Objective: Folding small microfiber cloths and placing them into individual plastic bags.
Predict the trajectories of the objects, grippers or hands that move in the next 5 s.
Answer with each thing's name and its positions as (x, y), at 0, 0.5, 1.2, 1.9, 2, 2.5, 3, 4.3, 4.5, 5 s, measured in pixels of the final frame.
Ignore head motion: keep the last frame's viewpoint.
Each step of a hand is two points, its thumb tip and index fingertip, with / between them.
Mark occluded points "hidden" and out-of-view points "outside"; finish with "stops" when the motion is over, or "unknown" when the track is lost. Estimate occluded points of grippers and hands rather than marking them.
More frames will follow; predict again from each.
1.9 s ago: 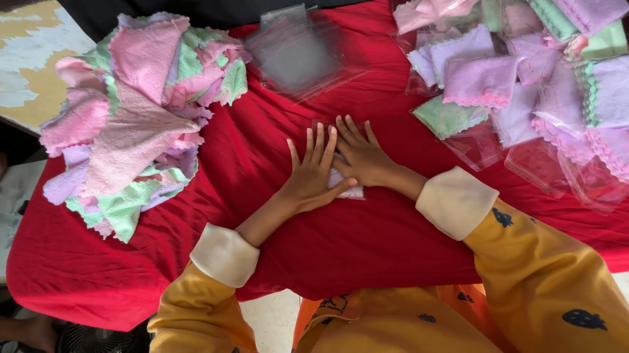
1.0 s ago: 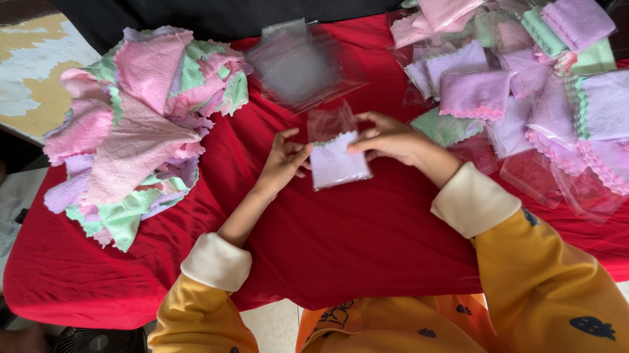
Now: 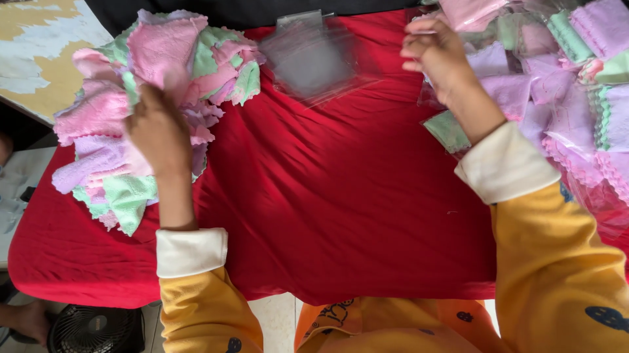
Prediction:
pink and green cloth: (138, 152) (331, 161) (362, 163) (345, 166) (343, 165) (347, 167) (347, 167) (365, 163) (366, 160) (365, 165)
left hand: (152, 95)/(162, 98) (298, 136)/(299, 143) (307, 153)/(296, 139) (300, 206)/(290, 200) (314, 182)/(306, 177) (341, 176)/(324, 141) (305, 181)/(289, 147) (335, 165)/(338, 162) (338, 162)/(339, 137) (343, 183)/(330, 139)
right hand: (404, 45)/(409, 28) (338, 133)/(342, 120) (397, 133)/(385, 126) (399, 202)/(412, 196) (370, 186)/(382, 175) (345, 182)/(351, 143) (382, 163)/(399, 128) (355, 177)/(346, 152) (350, 184)/(338, 178) (350, 197)/(348, 200)

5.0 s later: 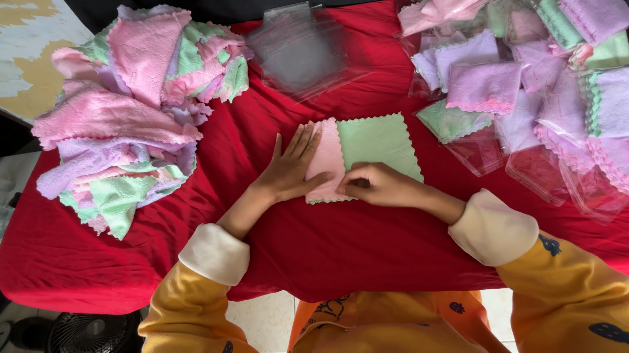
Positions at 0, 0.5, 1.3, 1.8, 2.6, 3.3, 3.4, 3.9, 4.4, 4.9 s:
pink and green cloth: (356, 157) (355, 157) (349, 158) (329, 153) (329, 169) (330, 163) (330, 163) (330, 160) (329, 151) (334, 165)
left hand: (334, 176)/(320, 132) (340, 183)/(331, 134) (300, 120)/(316, 116) (308, 133)/(302, 117) (330, 157)/(321, 124) (334, 197)/(311, 134) (334, 197)/(311, 134) (305, 195)/(327, 145) (314, 169)/(327, 163) (317, 186)/(315, 179)
right hand: (341, 190)/(340, 193) (404, 180)/(427, 174) (391, 163)/(390, 153) (321, 190)/(323, 190) (328, 157)/(325, 128) (341, 204)/(332, 141) (345, 206)/(334, 139) (363, 154)/(349, 133) (348, 180)/(336, 155) (357, 179)/(355, 177)

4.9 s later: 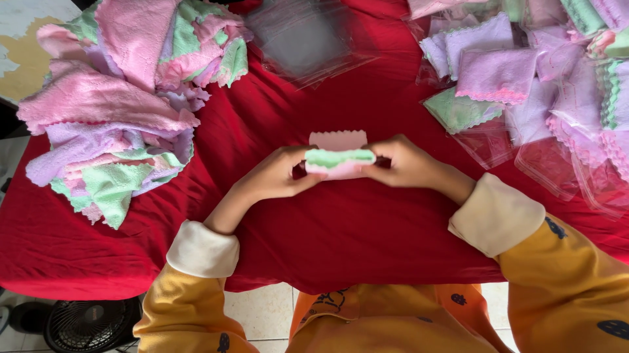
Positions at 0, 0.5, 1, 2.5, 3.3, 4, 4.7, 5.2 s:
pink and green cloth: (339, 157) (338, 154) (329, 160) (354, 165) (354, 165) (354, 165) (339, 168) (360, 150)
clear plastic bag: hidden hidden hidden (306, 44) (391, 118) (348, 138) (329, 129) (341, 141)
left hand: (320, 178)/(318, 170) (318, 137)/(319, 152) (318, 138)/(318, 151) (302, 93)/(298, 72) (401, 145)/(398, 141) (339, 119)/(365, 117) (323, 119)/(335, 122) (339, 137)/(350, 135)
right hand: (361, 171)/(359, 168) (355, 142)/(356, 149) (342, 160)/(322, 135) (368, 133)/(361, 118) (406, 91)/(396, 91) (383, 95)/(369, 107) (339, 167)/(344, 147) (362, 148)/(349, 130)

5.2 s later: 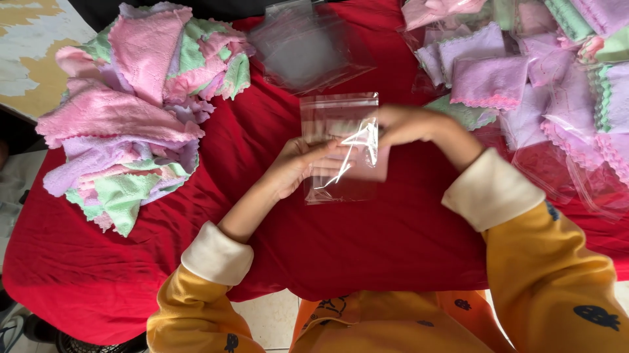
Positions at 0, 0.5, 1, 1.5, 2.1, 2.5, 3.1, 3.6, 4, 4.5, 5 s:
pink and green cloth: (356, 157) (364, 65) (354, 80) (372, 110) (374, 121) (379, 133) (379, 149) (373, 158) (372, 153) (360, 153) (357, 150)
clear plastic bag: (340, 148) (346, 153) (351, 157) (353, 165) (352, 178) (350, 180) (349, 183) (347, 192) (342, 189) (343, 180) (343, 177)
left hand: (336, 144)/(348, 143) (343, 157)/(350, 147) (347, 165)/(358, 152) (347, 164)/(358, 152) (344, 159)/(366, 151) (345, 164)/(367, 141) (341, 153)/(363, 143) (346, 168)/(356, 157) (345, 163)/(358, 140) (341, 157)/(353, 138) (346, 168)/(355, 137)
right hand: (360, 155)/(348, 138) (376, 84)/(380, 59) (368, 99)/(385, 81) (390, 127)/(383, 94) (389, 132)/(372, 97) (382, 146)/(362, 113) (370, 145)/(358, 131) (364, 155)/(355, 150) (356, 147)/(336, 104) (358, 150)/(342, 102) (367, 147)/(366, 117)

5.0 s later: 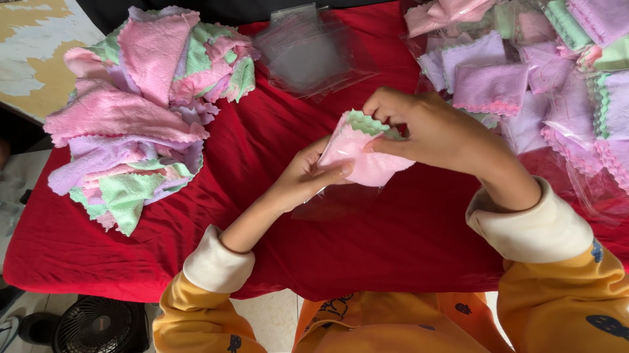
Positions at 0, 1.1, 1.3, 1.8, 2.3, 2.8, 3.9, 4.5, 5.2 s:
pink and green cloth: (363, 150) (358, 180) (355, 182) (360, 196) (353, 211) (365, 180) (334, 134) (341, 147) (341, 147)
clear plastic bag: (345, 179) (350, 180) (350, 182) (354, 189) (357, 194) (366, 165) (336, 115) (341, 134) (341, 134)
left hand: (349, 169)/(358, 139) (343, 176)/(349, 165) (335, 175)/(344, 157) (347, 183)/(362, 157) (347, 178)/(369, 152) (353, 175)/(348, 148) (326, 130)/(318, 119) (344, 155)/(338, 122) (295, 109)/(313, 105)
right hand: (370, 149)/(369, 120) (366, 164)/(367, 156) (369, 162)/(364, 144) (356, 174)/(349, 169) (355, 168)/(338, 176) (366, 143)/(355, 130) (349, 132)/(348, 115) (347, 157)/(344, 121) (365, 121)/(375, 105)

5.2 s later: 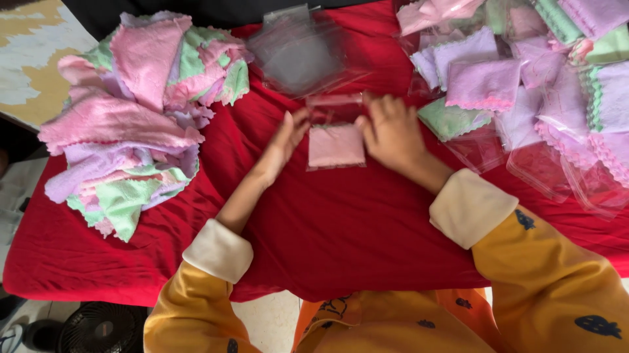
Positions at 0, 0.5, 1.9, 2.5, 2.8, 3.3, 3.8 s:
pink and green cloth: (335, 145) (340, 127) hidden hidden hidden hidden hidden
clear plastic bag: (335, 132) (336, 119) hidden hidden hidden hidden hidden
pink and lavender cloth: (115, 122) (115, 122) (297, 139) (295, 143) (296, 145) (322, 82) (327, 166)
left hand: (289, 110)/(308, 106) (298, 126)/(292, 118) (310, 133)/(313, 115) (284, 100)/(266, 74) (316, 138)/(246, 66) (254, 120)/(253, 120) (287, 189)/(281, 182)
right hand: (360, 121)/(369, 104) (357, 121)/(366, 89) (334, 151)/(328, 139) (358, 152)/(313, 30) (298, 71)/(263, 63) (401, 50)/(387, 48) (417, 177)/(390, 174)

